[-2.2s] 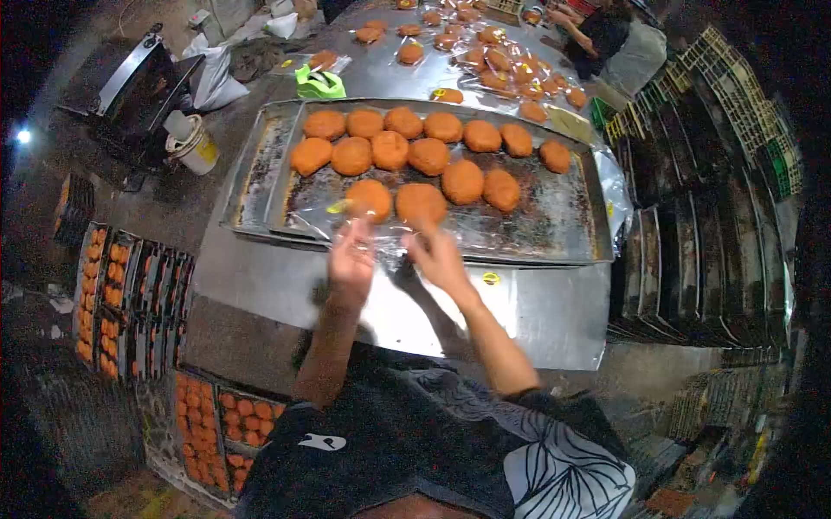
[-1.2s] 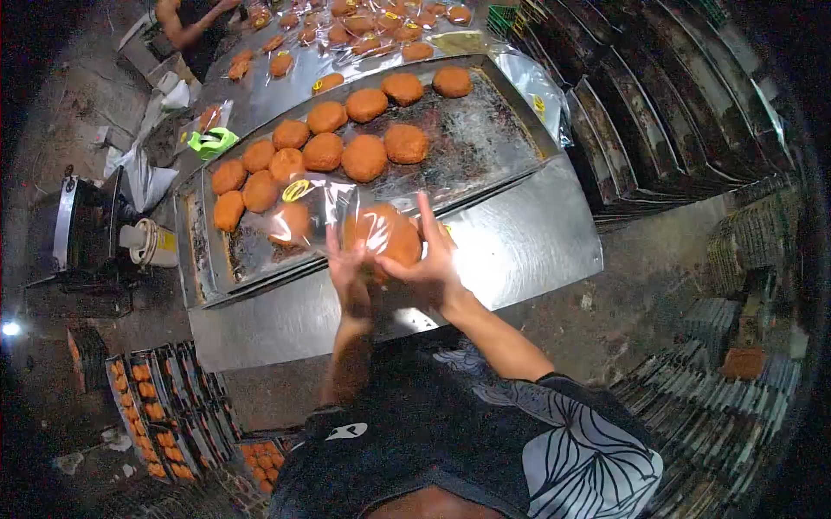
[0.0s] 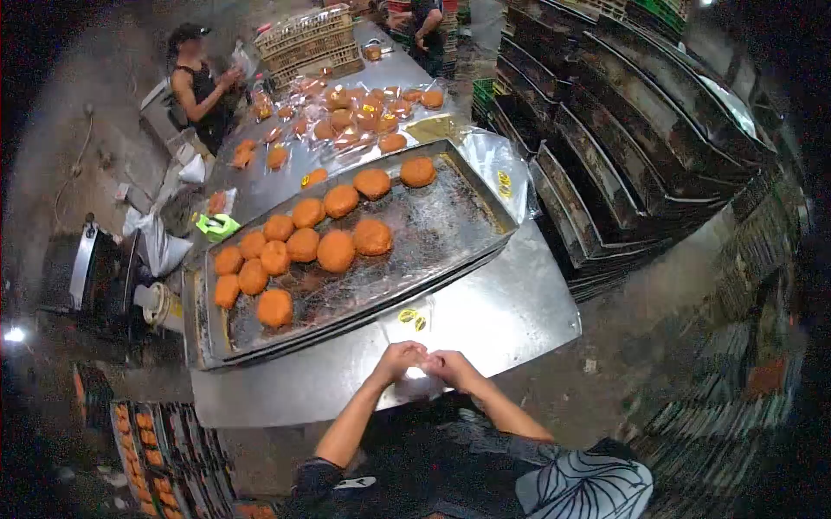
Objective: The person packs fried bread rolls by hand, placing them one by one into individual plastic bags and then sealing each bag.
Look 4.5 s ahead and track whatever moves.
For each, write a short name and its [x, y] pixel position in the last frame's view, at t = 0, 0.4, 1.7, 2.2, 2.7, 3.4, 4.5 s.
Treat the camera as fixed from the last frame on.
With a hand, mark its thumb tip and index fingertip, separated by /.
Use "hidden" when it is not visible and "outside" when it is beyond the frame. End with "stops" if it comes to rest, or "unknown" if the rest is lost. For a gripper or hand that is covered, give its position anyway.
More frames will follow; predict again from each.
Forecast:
round fried bread roll: [336, 250] [336, 250] [342, 273] hidden hidden hidden hidden
round fried bread roll: [373, 236] [373, 236] [373, 236] [373, 236] [373, 236] [373, 236] [311, 319]
clear bag with yellow label: [413, 337] [384, 307] [340, 284] hidden hidden hidden hidden
clear bag with yellow label: hidden hidden hidden [411, 340] [423, 336] [364, 321] [249, 283]
left hand: [421, 352]/[423, 352] [420, 347]/[416, 347] [357, 329]/[361, 319] [410, 350]/[411, 357] [431, 353]/[435, 352] [359, 329]/[362, 327] [260, 303]/[252, 281]
right hand: [431, 370]/[434, 370] [399, 326]/[396, 311] [347, 280]/[353, 260] [427, 385]/[425, 377] [442, 356]/[449, 356] [379, 345]/[385, 343] [297, 340]/[287, 292]

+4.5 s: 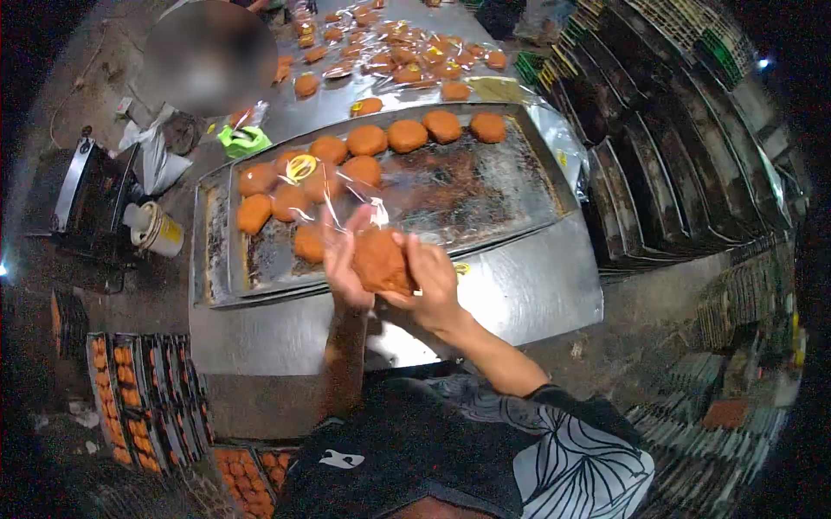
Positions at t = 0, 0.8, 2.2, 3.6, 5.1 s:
round fried bread roll: [488, 127] [488, 127] [488, 127] [367, 250] [441, 235]
clear bag with yellow label: [340, 208] [415, 263] hidden hidden hidden
clear bag with yellow label: hidden hidden [374, 213] [281, 306] [456, 232]
left hand: [351, 236]/[333, 205] [414, 271]/[420, 258] [379, 212]/[375, 204] [272, 305]/[276, 285] [470, 321]/[468, 315]
right hand: [391, 287]/[413, 229] [442, 291]/[456, 250] [466, 161]/[467, 158] [382, 267]/[372, 245] [474, 195]/[474, 201]

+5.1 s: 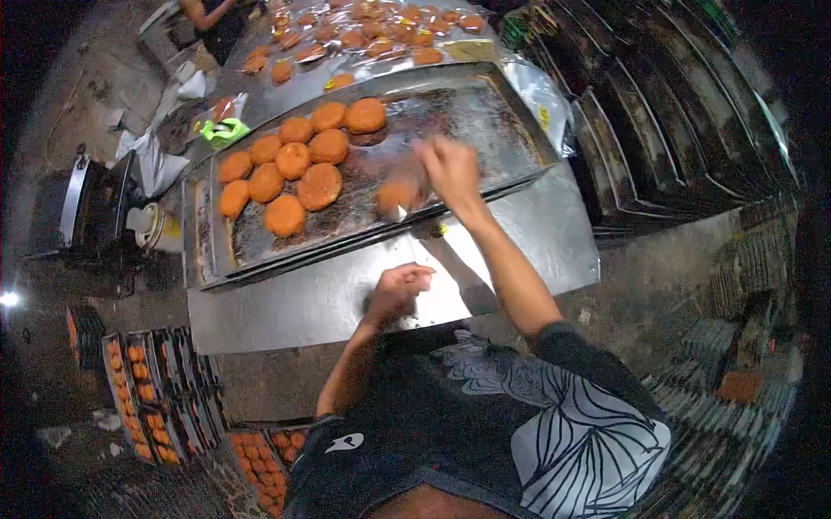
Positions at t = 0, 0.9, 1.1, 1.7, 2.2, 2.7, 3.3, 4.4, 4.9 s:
round fried bread roll: [319, 186] [319, 186] [319, 186] [319, 186] [333, 182] [284, 206] [335, 183] hidden hidden
clear bag with yellow label: hidden [439, 235] [378, 235] [280, 197] [214, 235] [221, 236] [294, 146] hidden hidden
left hand: [430, 280]/[432, 275] [448, 264]/[446, 257] [388, 262]/[387, 258] [301, 242]/[298, 231] [204, 244]/[211, 225] [211, 242]/[216, 229] [310, 187]/[321, 167] [434, 270]/[439, 270] [448, 267]/[446, 264]
right hand: [416, 148]/[421, 155] [448, 252]/[439, 242] [397, 257]/[393, 243] [298, 179]/[290, 175] [317, 184]/[317, 163] [283, 224]/[261, 183] [328, 210]/[348, 136] [441, 302]/[438, 297] [464, 274]/[466, 278]

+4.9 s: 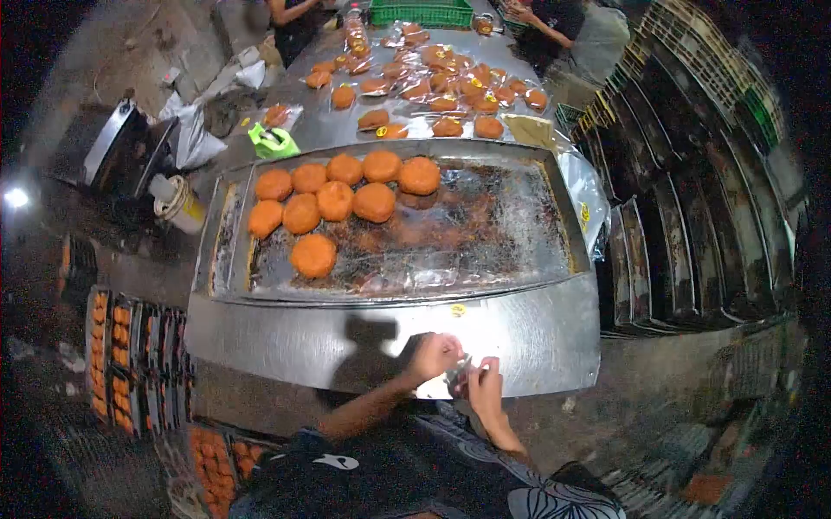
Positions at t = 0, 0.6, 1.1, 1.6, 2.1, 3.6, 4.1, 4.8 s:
round fried bread roll: [313, 256] [313, 256] [269, 265] [359, 265] hidden hidden hidden hidden
round fried bread roll: [273, 186] [273, 186] [273, 186] [273, 186] [273, 186] [328, 198] [306, 246] [446, 227]
clear bag with yellow label: [460, 353] [344, 250] [222, 276] [363, 264] hidden hidden hidden hidden
clear bag with yellow label: hidden hidden hidden hidden [446, 352] [187, 271] [252, 224] [451, 230]
left hand: [463, 356]/[461, 352] [323, 288]/[324, 270] [214, 272]/[218, 262] [367, 295]/[385, 293] [439, 366]/[442, 354] [180, 279]/[187, 267] [268, 249]/[267, 233] [439, 372]/[442, 358]
right hand: [475, 366]/[477, 370] [359, 269]/[336, 257] [267, 292]/[256, 246] [387, 291]/[405, 264] [460, 381]/[456, 376] [311, 215]/[314, 189] [299, 275]/[297, 226] [462, 219]/[469, 204]

